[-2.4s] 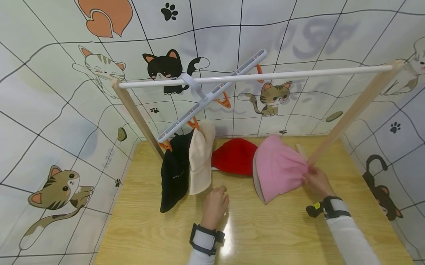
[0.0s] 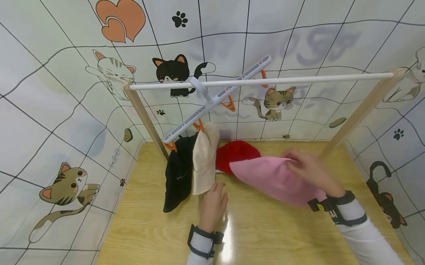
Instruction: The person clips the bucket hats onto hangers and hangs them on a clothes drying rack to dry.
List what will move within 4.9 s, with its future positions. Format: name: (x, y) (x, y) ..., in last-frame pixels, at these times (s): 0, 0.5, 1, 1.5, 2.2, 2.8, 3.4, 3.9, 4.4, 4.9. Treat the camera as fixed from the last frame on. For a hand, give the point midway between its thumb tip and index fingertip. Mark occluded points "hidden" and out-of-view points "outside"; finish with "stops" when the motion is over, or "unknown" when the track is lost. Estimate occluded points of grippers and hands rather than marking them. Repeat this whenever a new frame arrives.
pink bucket hat: (278, 179) (264, 182) (257, 183) (248, 184) (237, 165) (233, 160) (233, 153) (233, 153) (235, 149) (236, 151)
white hanger with orange clips: (218, 99) (218, 99) (218, 99) (218, 99) (218, 99) (216, 106) (217, 106) (216, 106) (214, 107) (213, 109)
left hand: (228, 189) (239, 176) (251, 171) (243, 166) (229, 152) (228, 144) (227, 138) (227, 137) (229, 132) (231, 131)
right hand: (286, 161) (269, 170) (257, 169) (247, 165) (243, 115) (234, 108) (231, 103) (230, 102) (230, 104) (229, 106)

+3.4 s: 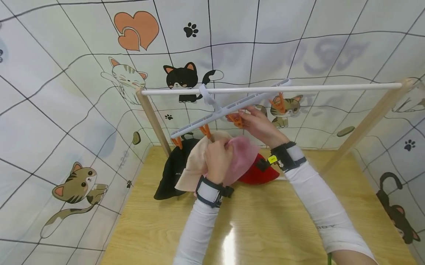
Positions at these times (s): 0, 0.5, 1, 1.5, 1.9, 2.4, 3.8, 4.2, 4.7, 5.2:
pink bucket hat: (239, 158) (239, 158) (241, 154) (242, 156) (242, 153) (241, 153) (238, 151) stops
red bucket hat: (257, 172) (257, 172) (257, 172) (257, 172) (257, 172) (257, 172) (255, 170) (254, 172) (262, 176) (266, 185)
left hand: (233, 143) (233, 142) (235, 137) (237, 136) (237, 136) (235, 134) (226, 150) (220, 160) (220, 168) (216, 165)
right hand: (238, 109) (237, 108) (236, 110) (236, 112) (236, 114) (237, 114) (274, 165) (273, 175) (282, 191) (285, 207)

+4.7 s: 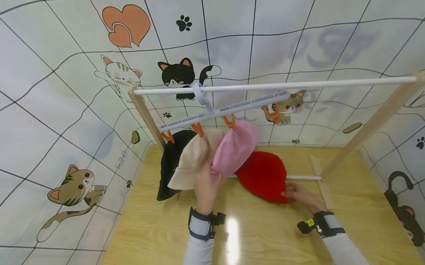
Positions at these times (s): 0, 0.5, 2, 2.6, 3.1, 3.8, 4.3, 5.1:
pink bucket hat: (234, 149) (235, 153) (224, 163) stops
red bucket hat: (264, 175) (268, 185) (270, 188) (275, 183) (286, 176) (275, 184) (273, 182) (269, 178)
left hand: (218, 168) (214, 166) (247, 195) (246, 192) (252, 179) (276, 173) (270, 168) (266, 165)
right hand: (284, 191) (287, 207) (296, 178) (290, 166) (296, 160) (280, 169) (273, 162) (278, 102)

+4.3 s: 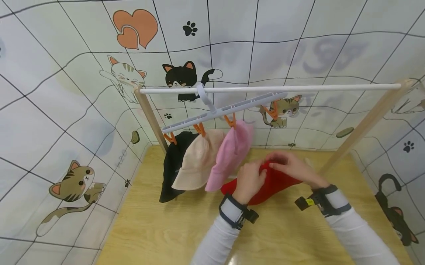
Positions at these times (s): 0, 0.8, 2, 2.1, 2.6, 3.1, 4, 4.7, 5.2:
red bucket hat: (271, 181) (267, 177) (264, 169) (265, 168) (266, 169) (269, 167) (268, 165) (267, 159) (276, 156)
left hand: (268, 168) (264, 165) (267, 149) (268, 148) (269, 141) (272, 137) (275, 135) (268, 139) (255, 153)
right hand: (270, 162) (276, 104) (271, 110) (271, 109) (272, 108) (274, 106) (273, 110) (278, 110) (283, 111)

